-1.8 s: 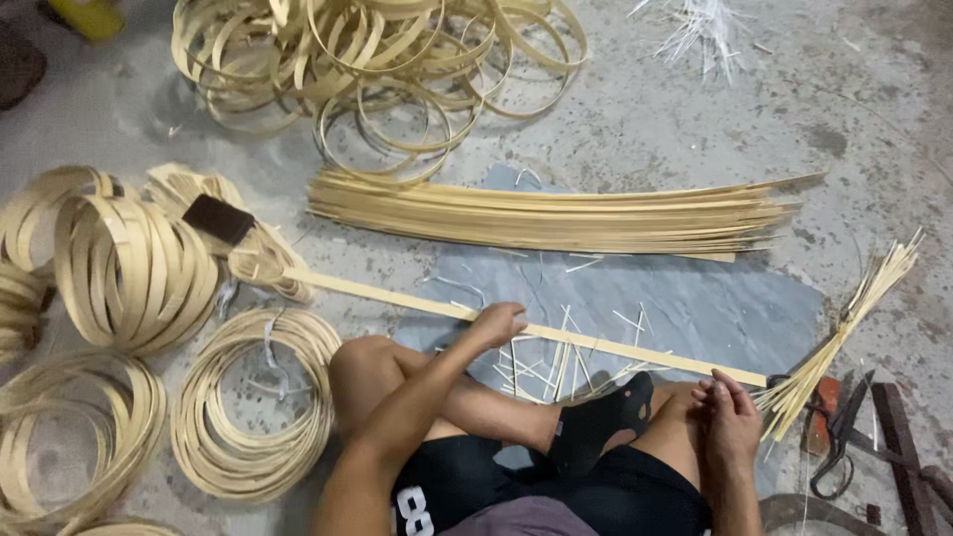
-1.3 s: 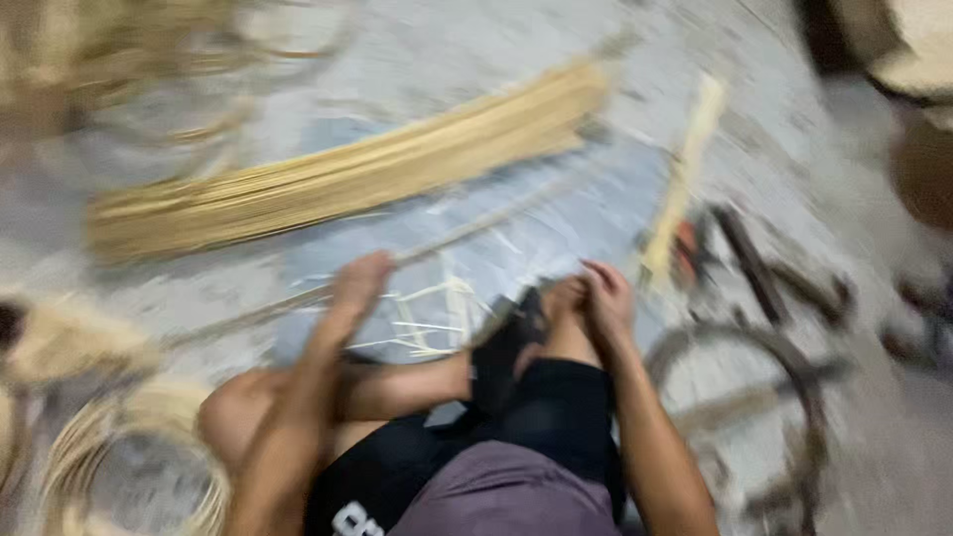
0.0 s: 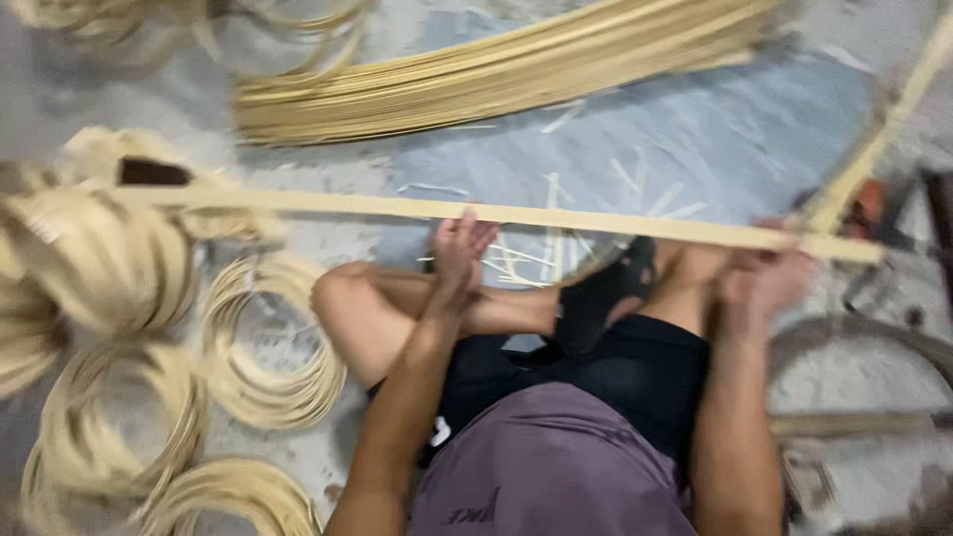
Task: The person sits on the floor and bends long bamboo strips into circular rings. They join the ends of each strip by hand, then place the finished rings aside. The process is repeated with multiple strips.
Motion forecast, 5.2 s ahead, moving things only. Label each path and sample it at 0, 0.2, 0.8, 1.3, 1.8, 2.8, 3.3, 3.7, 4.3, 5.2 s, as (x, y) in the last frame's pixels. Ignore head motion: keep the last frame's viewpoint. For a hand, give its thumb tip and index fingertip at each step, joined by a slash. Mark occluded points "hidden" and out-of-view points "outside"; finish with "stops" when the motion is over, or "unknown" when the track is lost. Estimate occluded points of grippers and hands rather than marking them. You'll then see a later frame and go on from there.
wide flat bamboo strip: (488, 213) (537, 234) (576, 312) (601, 375) (611, 357) (617, 354) (622, 352) (625, 359) (683, 405) (706, 415)
left hand: (467, 215)/(471, 203) (394, 214)/(399, 201) (274, 189)/(287, 182) (628, 283)/(637, 265) (623, 297)/(631, 276) (612, 309)/(654, 286) (603, 314)/(649, 285) (611, 301)/(641, 280) (631, 289)/(647, 274) (622, 296)/(634, 281)
right hand: (809, 243)/(794, 235) (874, 257)/(841, 244) outside (675, 321)/(658, 293) (678, 316)/(676, 293) (673, 325)/(671, 305) (674, 325)/(671, 301) (673, 322)/(673, 298) (782, 294)/(777, 272) (843, 290)/(842, 313)

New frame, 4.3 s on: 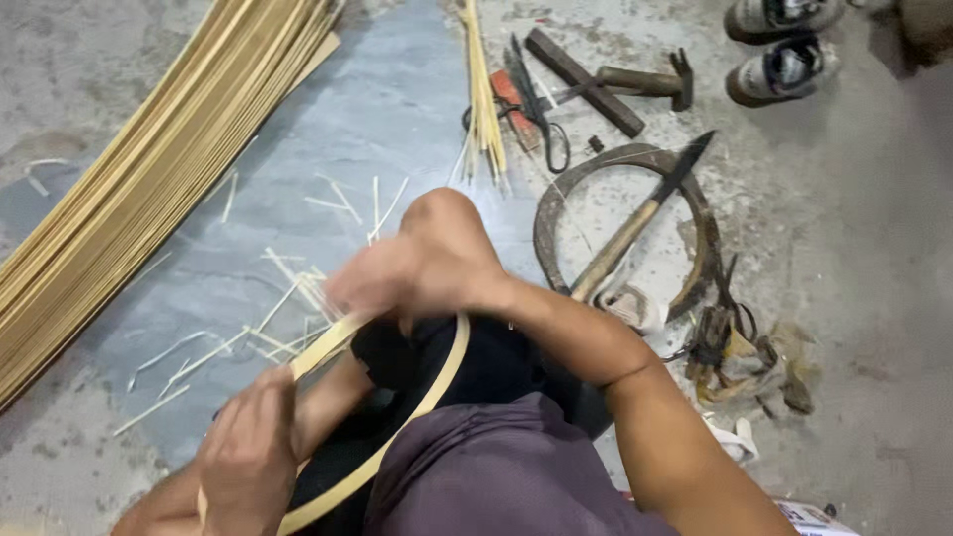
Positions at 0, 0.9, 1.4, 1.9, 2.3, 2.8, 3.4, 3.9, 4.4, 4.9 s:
wide flat bamboo strip: (390, 444) (417, 419) (419, 419) (439, 386) (436, 393) (423, 390) (417, 395) (369, 389) (374, 394) (302, 471)
thin bamboo binding strip: hidden hidden hidden hidden hidden hidden hidden (495, 108) (476, 229) (436, 482)
left hand: (281, 386)/(277, 364) (286, 390)/(278, 374) (296, 384)/(289, 372) (306, 411)/(289, 387) (295, 401)/(281, 381) (305, 398)/(295, 383) (310, 405)/(298, 388) (230, 414)/(252, 405) (296, 395)/(283, 371) (292, 395)/(274, 371)
right hand: (381, 272)/(360, 263) (458, 173)/(473, 185) (488, 177)/(494, 180) (521, 106)/(526, 94) (468, 133)/(484, 136) (468, 133)/(486, 129) (472, 127)/(481, 132) (478, 128)/(483, 134) (519, 232)/(521, 235) (322, 408)/(317, 399)

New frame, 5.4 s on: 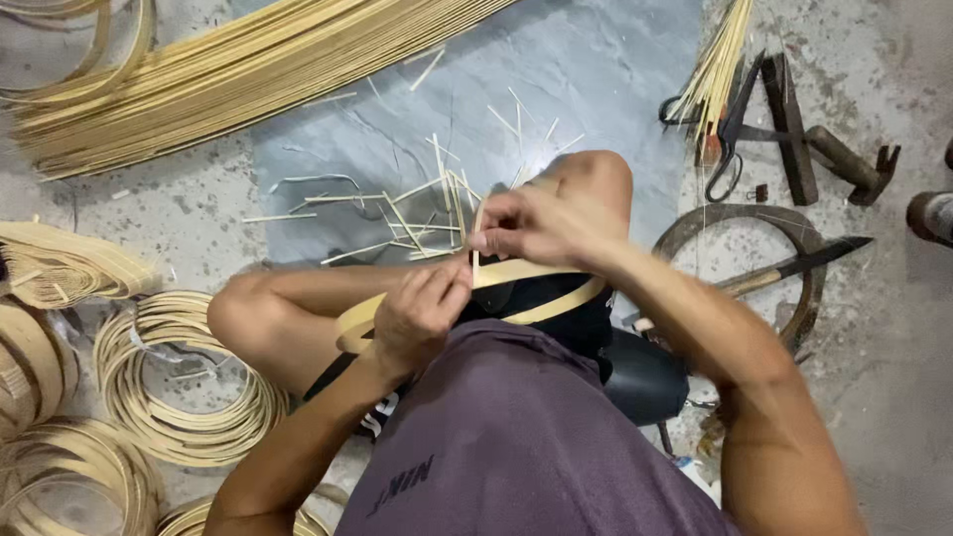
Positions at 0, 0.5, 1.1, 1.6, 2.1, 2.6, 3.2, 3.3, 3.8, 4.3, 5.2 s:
wide flat bamboo strip: (514, 320) (519, 317) (530, 312) (435, 362) (520, 332) (527, 334) (439, 363) (523, 337) (440, 364) (524, 333) (412, 147)
thin bamboo binding strip: (476, 246) (477, 240) (473, 287) (478, 313) (480, 255) (477, 263) (477, 373) (420, 189) (479, 362) (459, 313) (429, 235)
left hand: (463, 286)/(464, 270) (468, 288)/(475, 270) (481, 292)/(468, 279) (469, 281)/(477, 284) (480, 290)/(481, 257) (487, 308)/(474, 271) (471, 291)/(464, 268) (479, 307)/(471, 278) (475, 289)/(472, 268) (412, 241)/(428, 232) (384, 230)/(393, 214)
right hand: (477, 256)/(484, 257) (503, 247)/(510, 242) (463, 253)/(470, 256) (507, 293)/(476, 289) (469, 239)/(492, 241) (458, 244)/(454, 240) (486, 321)/(450, 307) (461, 263)/(464, 260) (493, 321)/(468, 308) (466, 237)/(461, 246) (450, 237)/(442, 221)

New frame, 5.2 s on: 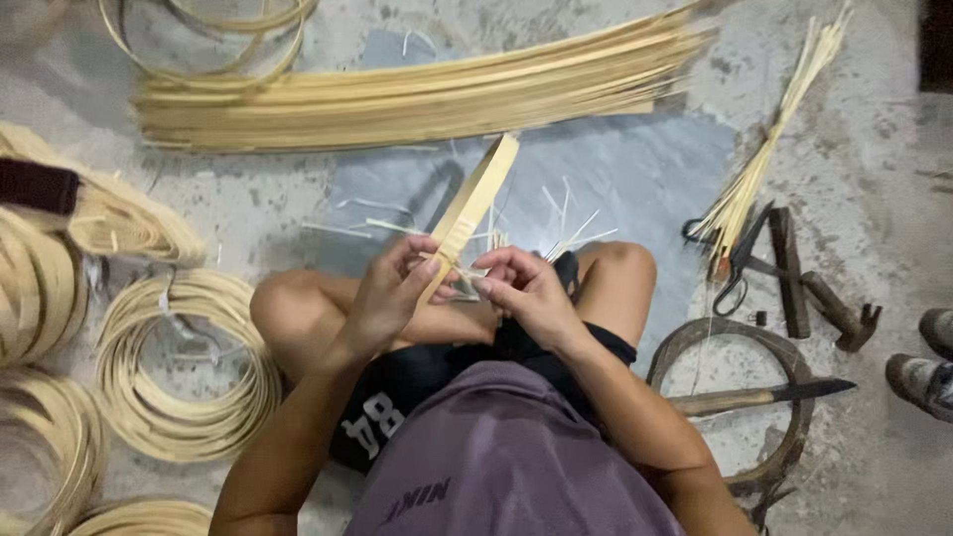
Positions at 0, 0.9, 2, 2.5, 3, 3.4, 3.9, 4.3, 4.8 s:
wide flat bamboo strip: (474, 201) (477, 213) (506, 219) (476, 233) (453, 243) (471, 238) (453, 191) (513, 191) (497, 267)
thin bamboo binding strip: (465, 275) (474, 292) (481, 321) (495, 342) (494, 293) (492, 321) (504, 251) (514, 333) hidden
left hand: (432, 261)/(440, 251) (447, 273)/(449, 263) (466, 303)/(460, 300) (475, 323)/(482, 314) (489, 349)/(492, 357) (491, 334)/(491, 329) (454, 223)/(474, 215) (465, 245)/(488, 237) (411, 218)/(440, 205)
right hand: (483, 282)/(479, 267) (490, 299)/(492, 306) (499, 311)/(490, 290) (496, 332)/(488, 328) (487, 258)/(493, 251) (489, 311)/(496, 304) (513, 259)/(506, 244) (507, 304)/(486, 295) (591, 226)/(614, 183)

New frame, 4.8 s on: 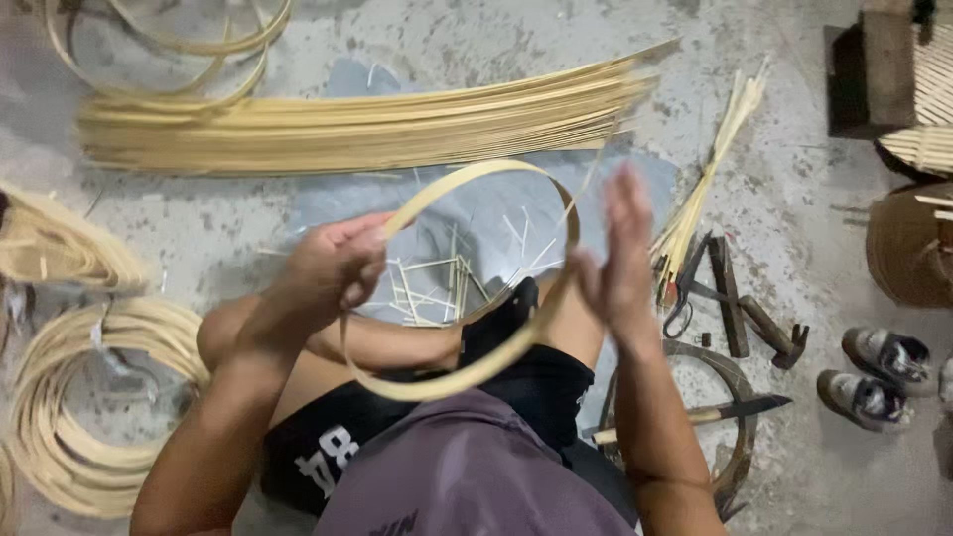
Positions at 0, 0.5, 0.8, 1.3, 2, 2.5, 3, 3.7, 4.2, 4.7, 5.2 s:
wide flat bamboo strip: (469, 283) (419, 271) (385, 271) (438, 219) (418, 119) (429, 150) (422, 138) (417, 185) outside hidden hidden
left hand: (381, 234)/(409, 220) (388, 165)/(355, 180) (370, 141)/(337, 141) (316, 193)/(311, 149) (279, 177)/(251, 122) (305, 227)/(282, 155) (286, 203)/(266, 135) (296, 215)/(278, 161) (4, 7)/outside (288, 169)/(305, 167) (328, 145)/(338, 144)
right hand: (560, 243)/(583, 203) (553, 234)/(544, 199) (508, 273)/(500, 238) (529, 181)/(574, 131) (575, 146)/(587, 94) (546, 196)/(551, 147) (549, 195)/(563, 144) (530, 197)/(532, 156) (505, 237)/(499, 219) (472, 262)/(472, 248) (473, 290)/(471, 278)

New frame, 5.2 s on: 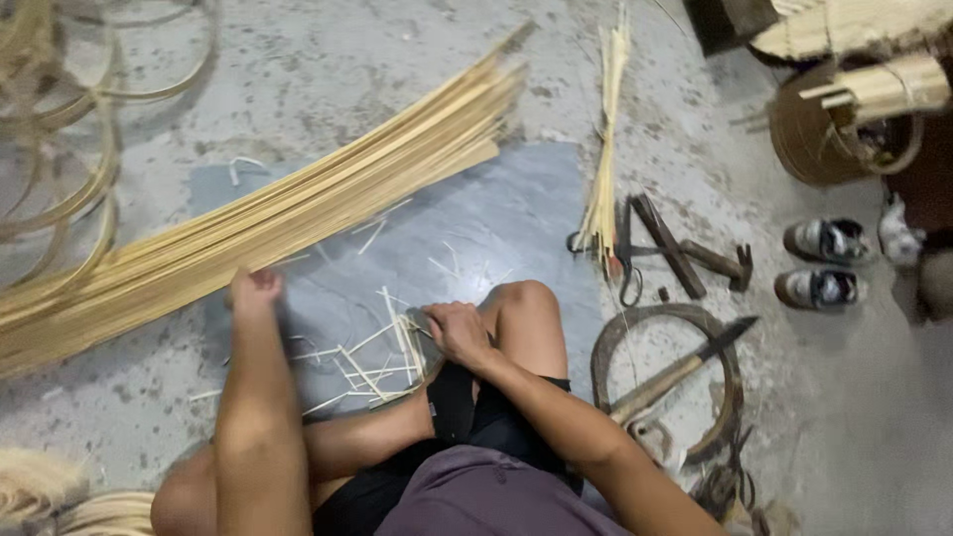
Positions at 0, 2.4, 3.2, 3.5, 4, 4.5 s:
wide flat bamboo strip: hidden (400, 332) (395, 359) (398, 425) (426, 474) (434, 464)
left hand: (240, 239)/(251, 233) outside outside (82, 362)/(104, 354) (411, 379)/(411, 359) (423, 407)/(421, 379)
right hand: (430, 321)/(424, 311) (689, 244)/(676, 243) (704, 238)/(688, 246) (647, 197)/(633, 208) (469, 372)/(442, 360) (476, 386)/(460, 368)

